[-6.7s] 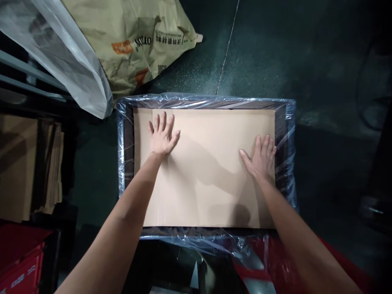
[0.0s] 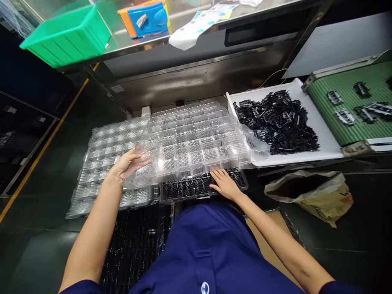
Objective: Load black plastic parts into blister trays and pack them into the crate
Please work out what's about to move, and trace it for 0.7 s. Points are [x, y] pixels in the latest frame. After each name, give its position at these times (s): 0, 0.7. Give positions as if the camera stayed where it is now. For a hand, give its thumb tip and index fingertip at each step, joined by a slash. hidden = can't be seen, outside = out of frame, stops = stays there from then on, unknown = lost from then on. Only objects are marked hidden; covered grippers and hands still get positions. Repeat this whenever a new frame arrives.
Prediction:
clear plastic blister tray: [193, 143] [198, 155]
left hand: [143, 156]/[144, 146] [161, 174]/[156, 165]
right hand: [209, 184]/[208, 173] [244, 178]/[243, 169]

